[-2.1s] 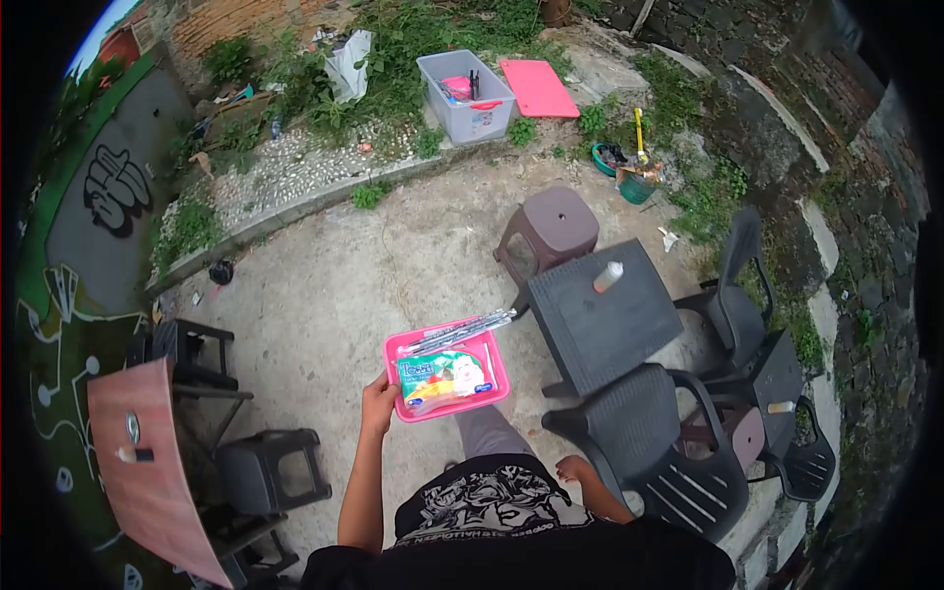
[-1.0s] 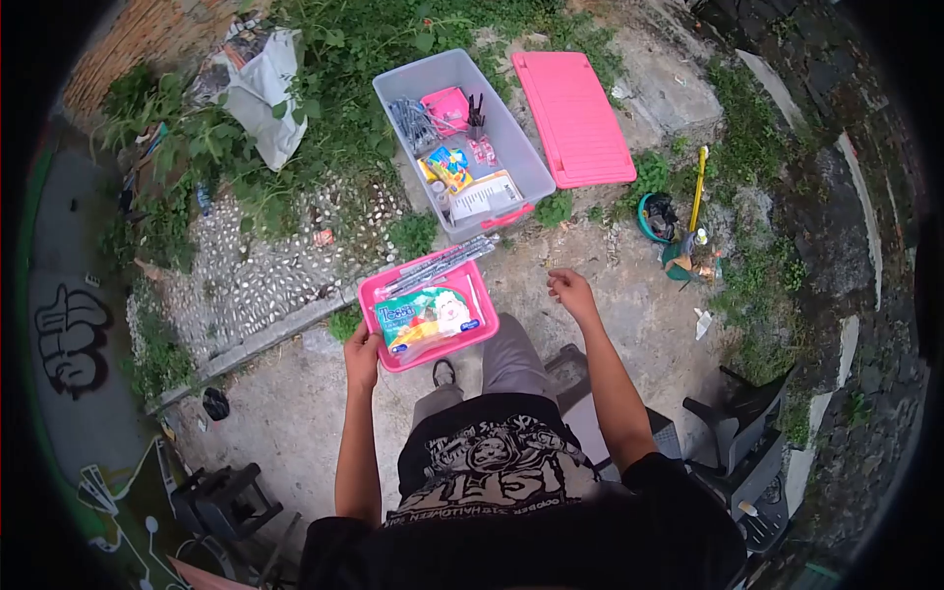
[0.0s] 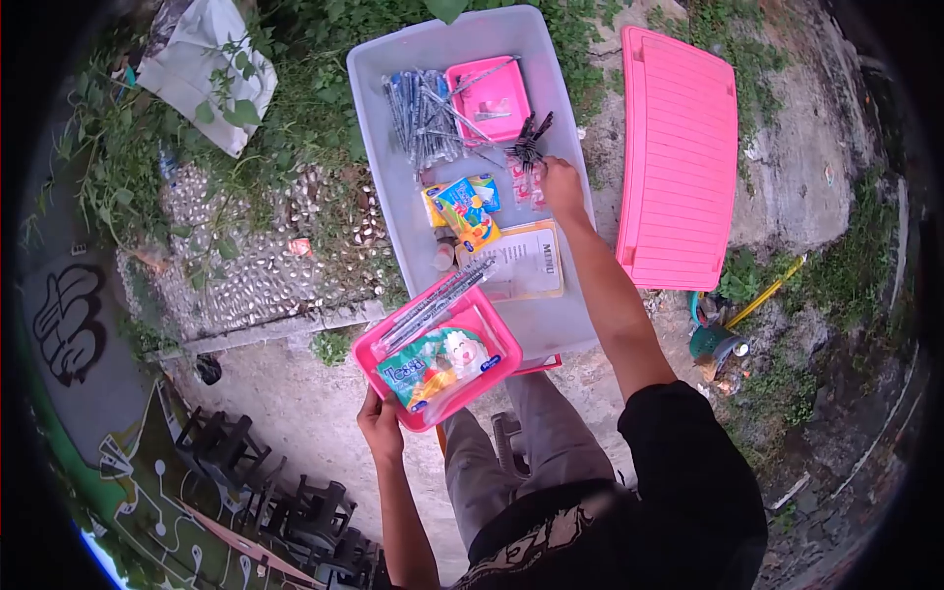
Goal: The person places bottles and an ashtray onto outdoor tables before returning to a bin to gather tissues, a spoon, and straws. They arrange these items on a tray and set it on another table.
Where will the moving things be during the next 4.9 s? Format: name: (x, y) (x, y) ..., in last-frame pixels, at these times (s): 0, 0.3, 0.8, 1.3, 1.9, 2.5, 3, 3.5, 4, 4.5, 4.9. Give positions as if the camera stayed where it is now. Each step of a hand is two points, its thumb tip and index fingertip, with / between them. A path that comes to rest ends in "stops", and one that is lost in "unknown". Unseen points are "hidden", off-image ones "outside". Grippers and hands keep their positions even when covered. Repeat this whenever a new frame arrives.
pink plastic tray with green tissue pack and straws: (437, 354) (423, 348) (423, 374) (400, 419) (303, 544) (255, 564) (230, 553) (220, 551) (226, 530) (225, 538) (230, 540)
pair of black chopsticks: (531, 155) (580, 181) (390, 497) (346, 526) outside (234, 589) (216, 571) (213, 564) (217, 540) (220, 550) (224, 564)
left hand: (391, 392)/(383, 370) (372, 406)/(364, 384) (352, 439)/(342, 409) (336, 483)/(324, 455) (310, 571)/(295, 557) outside (336, 570)/(337, 565) (317, 584)/(320, 581) (301, 570)/(306, 567) (301, 576)/(306, 573) (305, 567)/(312, 564)
right hand: (543, 166)/(545, 159) (617, 176)/(615, 166) (565, 353)/(551, 341) (458, 407)/(466, 380) (284, 562)/(276, 538) (232, 566)/(234, 563) (216, 554)/(218, 553) (214, 552)/(216, 551) (223, 531)/(221, 527) (233, 546)/(233, 544) (247, 559)/(249, 559)

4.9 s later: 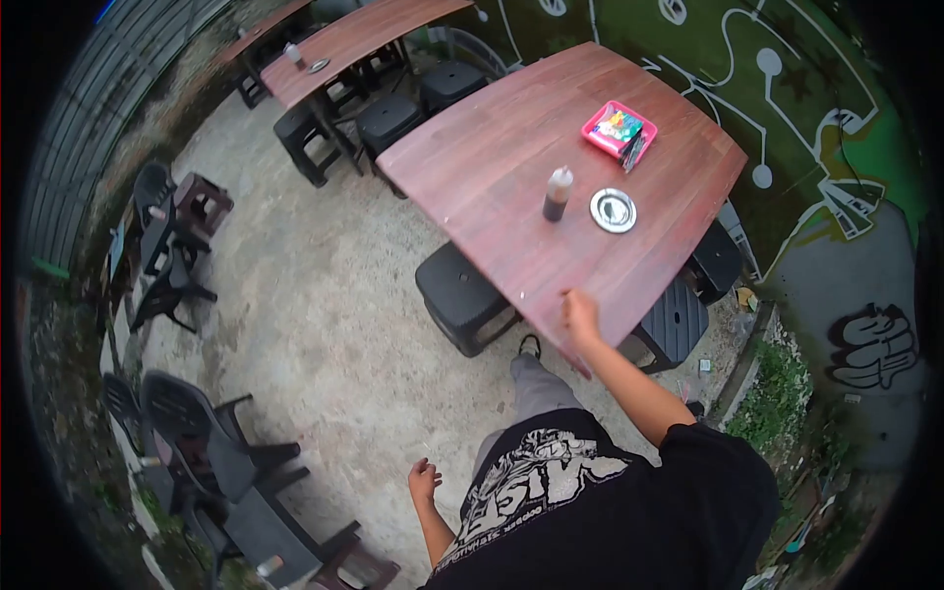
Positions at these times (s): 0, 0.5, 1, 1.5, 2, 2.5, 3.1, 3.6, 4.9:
left hand: (432, 469)/(426, 460) (433, 562)/(422, 552) outside outside outside outside outside outside outside
right hand: (567, 297)/(560, 295) (379, 499)/(375, 492) (333, 542)/(333, 542) outside outside outside outside outside outside

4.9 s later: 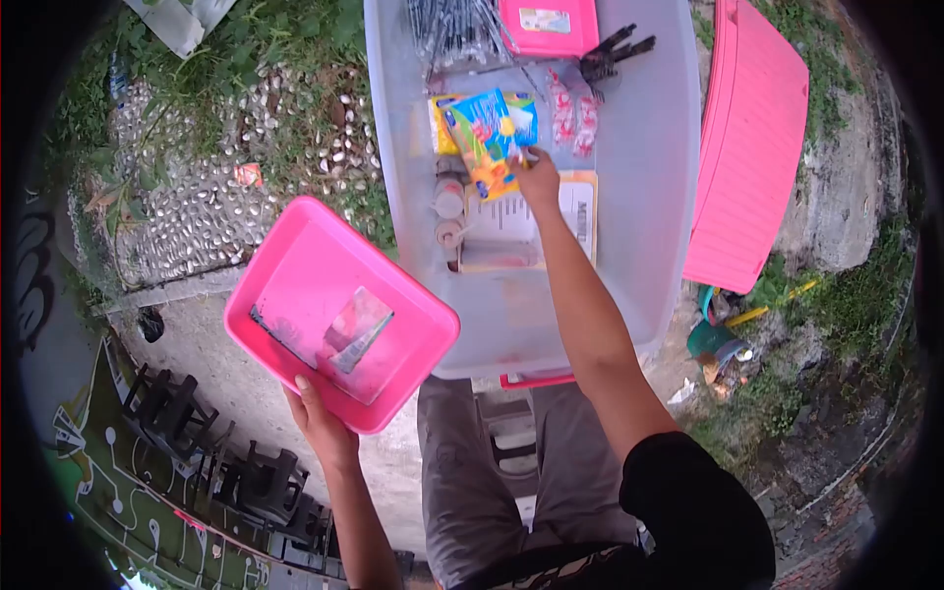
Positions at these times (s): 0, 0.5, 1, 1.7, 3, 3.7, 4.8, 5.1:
pink plastic tray: (342, 314) (343, 314) (355, 280) (369, 282) (361, 328) (335, 373) (387, 351) (386, 352)
blue and yellow Tessa tissue pack: (488, 142) (407, 250) (362, 250) (362, 276) (360, 304) (340, 331) (423, 256) (434, 281)
translucent plastic spoon: hidden hidden (559, 232) (559, 232) (592, 218) (628, 370) (311, 359) (284, 348)
left hand: (294, 378)/(295, 350) (316, 364)/(303, 327) (320, 355)/(307, 320) (313, 349)/(301, 327) (303, 401)/(292, 366) (282, 438)/(273, 392) (353, 404)/(341, 354) (360, 403)/(341, 353)
right hand: (508, 157)/(530, 148) (485, 277)/(488, 230) (408, 323)/(406, 273) (568, 224)/(561, 203) (581, 200)/(564, 173) (582, 308)/(564, 229) (346, 328)/(347, 297) (313, 327)/(323, 295)

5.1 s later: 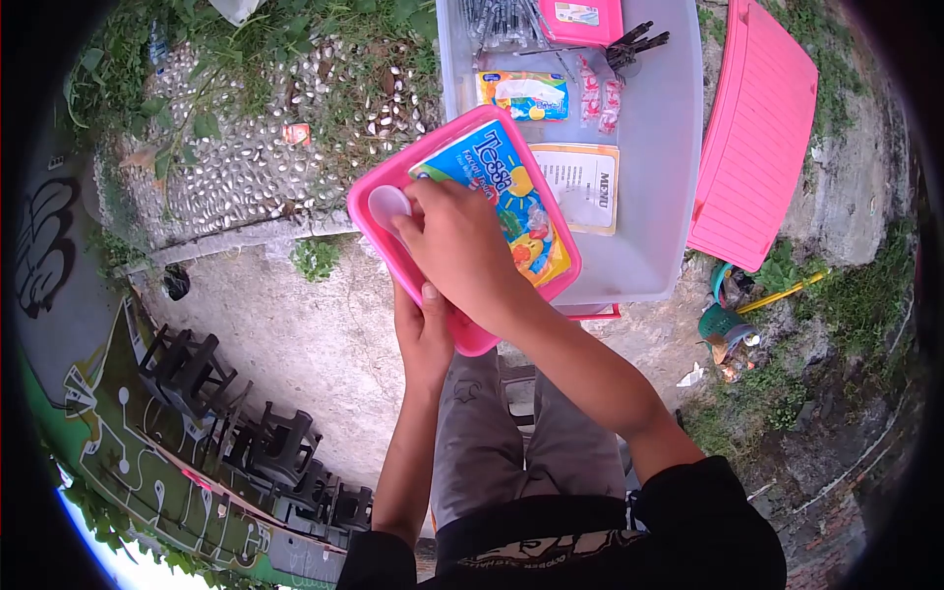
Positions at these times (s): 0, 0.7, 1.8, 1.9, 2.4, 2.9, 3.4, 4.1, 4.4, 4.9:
pink plastic tray: (463, 229) (424, 200) (422, 208) (421, 206) (419, 204) (423, 204) (414, 206) (406, 187) (407, 185) (425, 203)
blue and yellow Tessa tissue pack: (494, 195) (439, 183) (436, 192) (435, 190) (439, 185) (444, 185) (432, 183) (425, 163) (426, 163) (447, 182)
translucent plastic spoon: (392, 209) (365, 203) (368, 214) (368, 212) (369, 209) (374, 202) (362, 207) (352, 194) (350, 196) (379, 202)
pair of black chopsticks: hidden (651, 42) (646, 40) (653, 37) (709, 74) (542, 169) (489, 176) (501, 120) (527, 100) (538, 86)
left hand: (430, 281)/(413, 246) (368, 254)/(364, 228) (373, 263)/(361, 239) (372, 262)/(361, 237) (372, 259)/(363, 232) (378, 258)/(369, 229) (366, 264)/(369, 234) (365, 252)/(360, 221) (361, 253)/(360, 222) (381, 261)/(384, 226)
right hand: (402, 213)/(415, 189) (661, 59)/(668, 47) (672, 26)/(684, 21) (678, 29)/(690, 24) (810, 123)/(820, 117) (646, 77)/(640, 44) (581, 56)/(557, 16) (536, 230)/(526, 203) (589, 141)/(581, 150) outside/(538, 45)

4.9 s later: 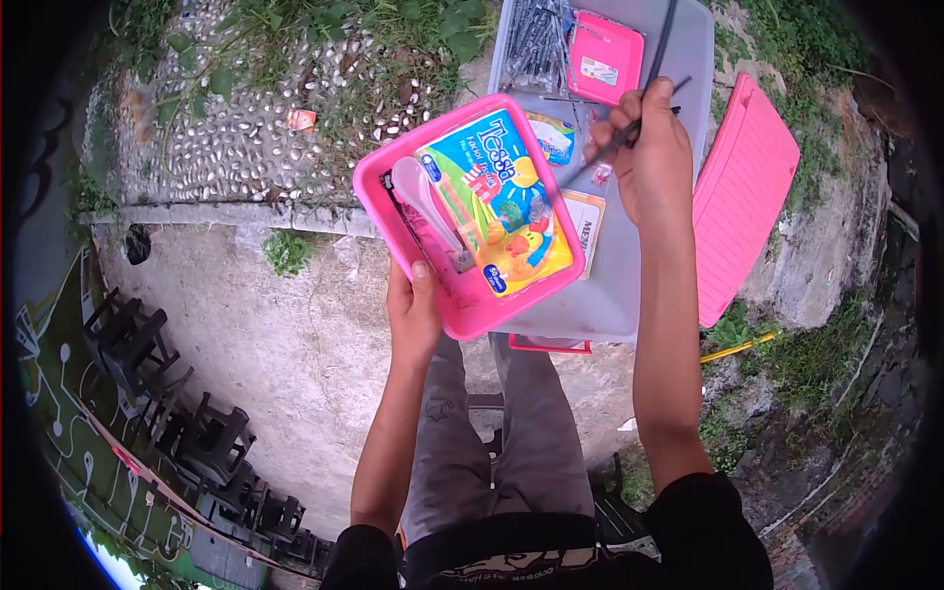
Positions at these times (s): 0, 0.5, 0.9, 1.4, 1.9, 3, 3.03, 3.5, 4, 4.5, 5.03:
pink plastic tray: (468, 217) (441, 203) (427, 214) (429, 218) (442, 209) (394, 178) (395, 177) (395, 182) (393, 171) stops
blue and yellow Tessa tissue pack: (493, 202) (463, 184) (445, 199) (447, 202) (460, 191) (404, 166) (405, 167) (403, 173) (401, 163) stops
translucent plastic spoon: (425, 205) (395, 192) (382, 205) (385, 210) (396, 198) (348, 183) (346, 183) (356, 188) (347, 175) (342, 177) (338, 172)
pair of black chopsticks: (612, 145) (591, 344) (571, 256) (559, 279) (517, 264) (375, 233) (374, 234) (375, 233) (374, 222) stops
bunch of wrapped straws: hidden hidden hidden hidden hidden hidden hidden (563, 65) (604, 71) (566, 47) (598, 72)
left hand: (418, 262)/(417, 230) (390, 249)/(389, 224) (377, 257)/(372, 229) (383, 259)/(377, 234) (394, 248)/(391, 223) (341, 215)/(345, 202) (342, 214)/(346, 202) (345, 211)/(350, 202) (342, 200)/(346, 192) stops
right hand: (666, 77)/(621, 112) (605, 301)/(590, 328) (576, 238)/(563, 250) (543, 300)/(546, 304) (545, 324)/(544, 307) (562, 97)/(563, 106) (561, 93)/(560, 101) (563, 89)/(556, 95) (574, 95)/(589, 93) (568, 66)/(576, 65) (589, 77)/(578, 78)

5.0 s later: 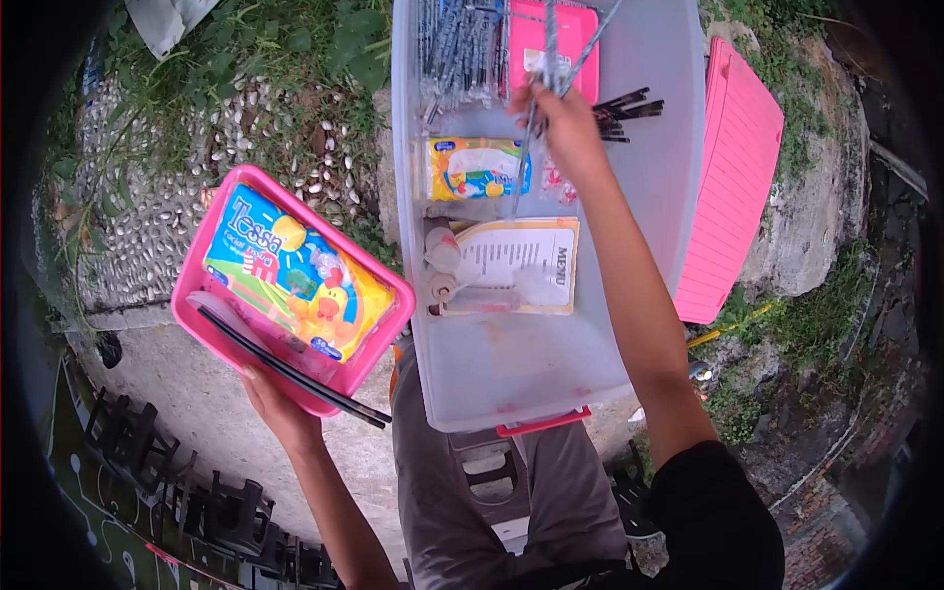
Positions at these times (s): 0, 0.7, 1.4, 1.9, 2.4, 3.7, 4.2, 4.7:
pink plastic tray: (292, 291) (305, 311) (309, 313) (313, 315) (343, 333) (340, 310) (272, 291) (271, 305)
blue and yellow Tessa tissue pack: (299, 273) (310, 294) (318, 293) (325, 292) (362, 290) (348, 263) (283, 269) (281, 282)
translucent plastic spoon: (233, 319) (244, 337) (248, 336) (250, 336) (261, 338) hidden hidden hidden
pair of black chopsticks: (292, 373) (304, 389) (310, 392) (314, 393) (317, 392) (302, 369) (269, 375) (271, 381)
bunch of wrapped straws: (549, 77) (507, 300) (515, 299) (500, 311) (321, 431) (296, 390) (257, 345) (263, 351)
left hand: (241, 368)/(246, 334) (258, 383)/(256, 352) unknown
right hand: (537, 87)/(521, 90) (498, 340)/(488, 336) (511, 326)/(499, 317) (507, 349)/(501, 341) (409, 459)/(387, 402) (359, 401)/(358, 353) (424, 59)/(454, 59) (423, 61)/(444, 58)

